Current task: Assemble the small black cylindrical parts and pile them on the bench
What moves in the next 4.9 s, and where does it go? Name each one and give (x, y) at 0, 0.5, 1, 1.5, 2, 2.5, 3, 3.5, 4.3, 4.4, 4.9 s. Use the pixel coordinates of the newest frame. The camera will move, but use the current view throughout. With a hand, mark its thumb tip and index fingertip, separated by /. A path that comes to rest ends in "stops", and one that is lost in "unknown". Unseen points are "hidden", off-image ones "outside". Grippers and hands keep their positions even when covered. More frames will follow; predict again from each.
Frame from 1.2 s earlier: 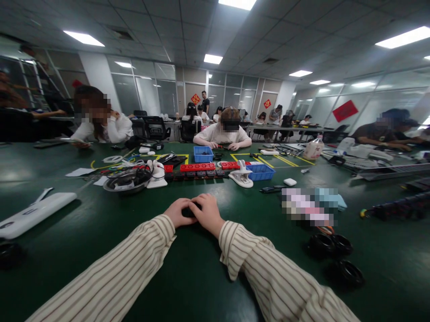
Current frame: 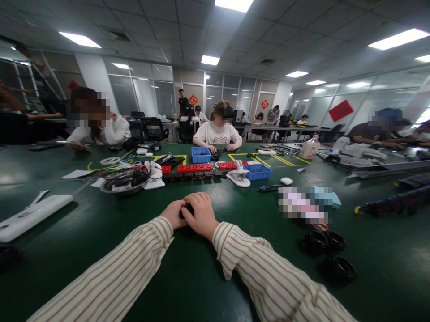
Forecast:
right hand: (183, 209)/(184, 203) (185, 207)/(189, 204) (183, 210)/(183, 197) (185, 209)/(188, 204) (181, 214)/(180, 211) (187, 209)/(187, 209) (186, 207)/(189, 201) (189, 205)/(188, 209) (187, 208)/(187, 208) (189, 211)/(185, 210) (189, 202)/(192, 200)

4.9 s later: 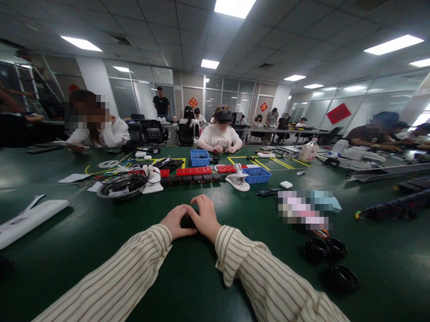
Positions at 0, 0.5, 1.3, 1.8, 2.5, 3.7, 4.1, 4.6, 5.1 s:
left hand: (192, 230)/(193, 213) (189, 229)/(191, 217) (191, 229)/(191, 213) (188, 228)/(192, 214) (185, 228)/(188, 217) (185, 227)/(189, 217) (188, 228)/(188, 214) (185, 225)/(189, 217) (187, 222)/(189, 217)
right hand: (187, 208)/(191, 205) (186, 212)/(187, 214) (183, 214)/(188, 213) (183, 221)/(180, 216) (184, 220)/(183, 217) (185, 219)/(183, 218) (178, 219)/(185, 208) (182, 219)/(184, 214) (180, 214)/(188, 201)

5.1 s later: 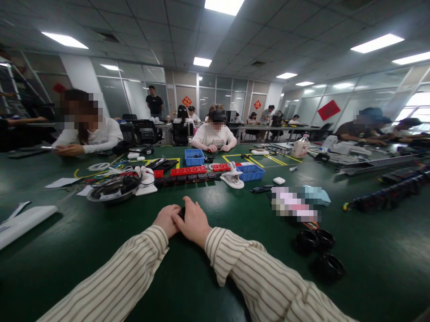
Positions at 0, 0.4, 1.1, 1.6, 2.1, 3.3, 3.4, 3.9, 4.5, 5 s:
right hand: (174, 214)/(181, 201) (177, 217)/(178, 212) (176, 216)/(181, 210) (175, 220)/(176, 210) (177, 216)/(183, 208) (181, 219)/(176, 219) (179, 218)/(175, 217) (178, 213)/(184, 209) (176, 214)/(182, 206) (180, 216)/(180, 214)

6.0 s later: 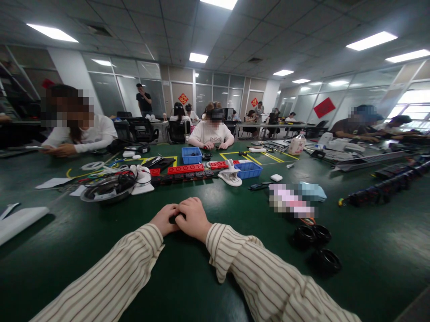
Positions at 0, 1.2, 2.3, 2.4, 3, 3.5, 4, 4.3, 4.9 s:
right hand: (178, 215)/(176, 217) (176, 214)/(175, 209) (171, 214)/(179, 208) (171, 214)/(179, 210) (175, 216)/(174, 209) (174, 214)/(178, 211) (174, 214)/(175, 207) (171, 214)/(180, 208) (178, 215)/(175, 212)

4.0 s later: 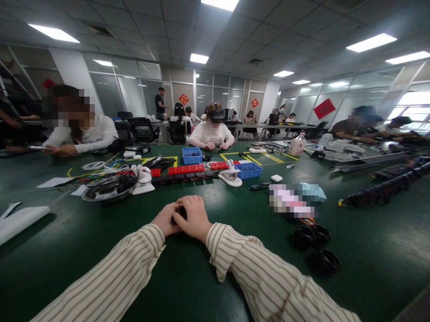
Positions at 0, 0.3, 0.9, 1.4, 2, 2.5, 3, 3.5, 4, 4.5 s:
right hand: (175, 214)/(176, 207) (172, 214)/(181, 208) (178, 215)/(175, 211) (175, 213)/(180, 208) (177, 217)/(174, 218) (174, 211)/(180, 205) (179, 214)/(178, 213) (175, 210)/(180, 199) (180, 212)/(178, 207) (175, 211)/(181, 202)

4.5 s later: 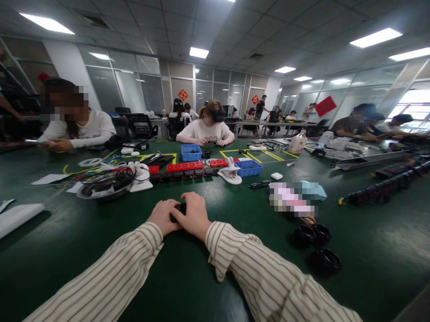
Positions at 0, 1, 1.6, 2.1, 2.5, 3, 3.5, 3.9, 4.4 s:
right hand: (173, 209)/(180, 200) (173, 210)/(179, 204) (177, 214)/(171, 212) (172, 209)/(179, 201) (175, 211)/(176, 209) (172, 211)/(177, 202) (176, 212)/(175, 212) (174, 211)/(175, 202) (173, 211)/(178, 206)

